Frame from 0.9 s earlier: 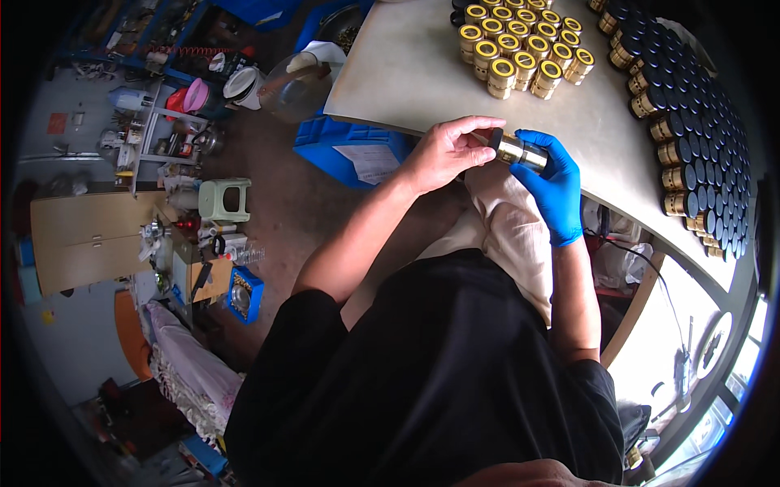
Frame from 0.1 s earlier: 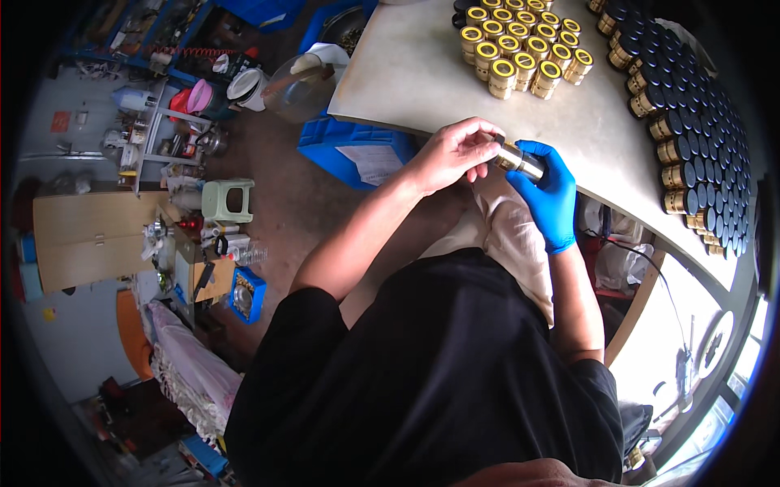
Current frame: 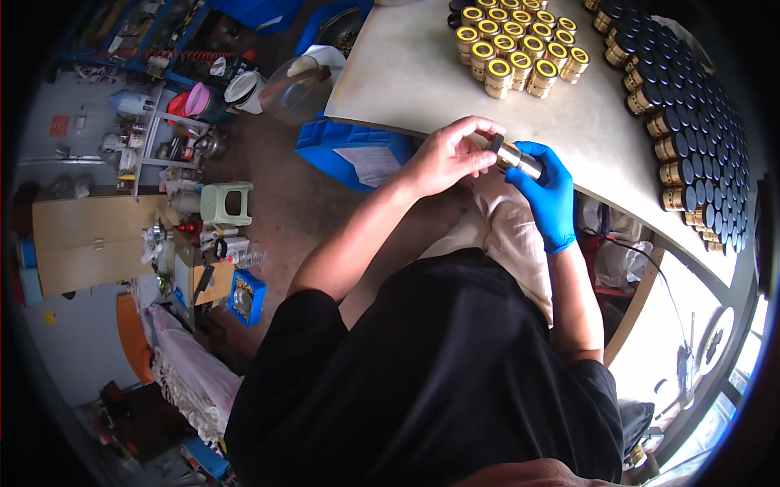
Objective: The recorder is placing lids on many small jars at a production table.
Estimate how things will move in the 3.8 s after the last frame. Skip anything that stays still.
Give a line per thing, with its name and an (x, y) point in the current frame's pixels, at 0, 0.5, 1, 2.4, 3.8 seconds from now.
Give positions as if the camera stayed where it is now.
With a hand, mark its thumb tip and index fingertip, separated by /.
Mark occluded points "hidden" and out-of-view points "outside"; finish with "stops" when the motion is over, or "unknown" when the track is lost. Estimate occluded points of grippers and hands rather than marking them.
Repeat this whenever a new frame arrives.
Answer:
small gold-labelled jar: (520, 161) (518, 168) (521, 167) (553, 134) (557, 132)
black jar lid: (496, 146) (494, 154) (496, 155) (564, 130) (567, 126)
handful of black lids: (457, 15) (457, 15) (457, 15) (460, 6) (431, 78)
left hand: (493, 156)/(500, 138) (492, 149)/(497, 149) (498, 167)/(501, 137) (465, 9)/(465, 6) (416, 89)/(396, 79)
right hand: (510, 173)/(517, 147) (514, 174)/(517, 151) (513, 173)/(515, 154) (554, 146)/(567, 112) (552, 143)/(567, 115)

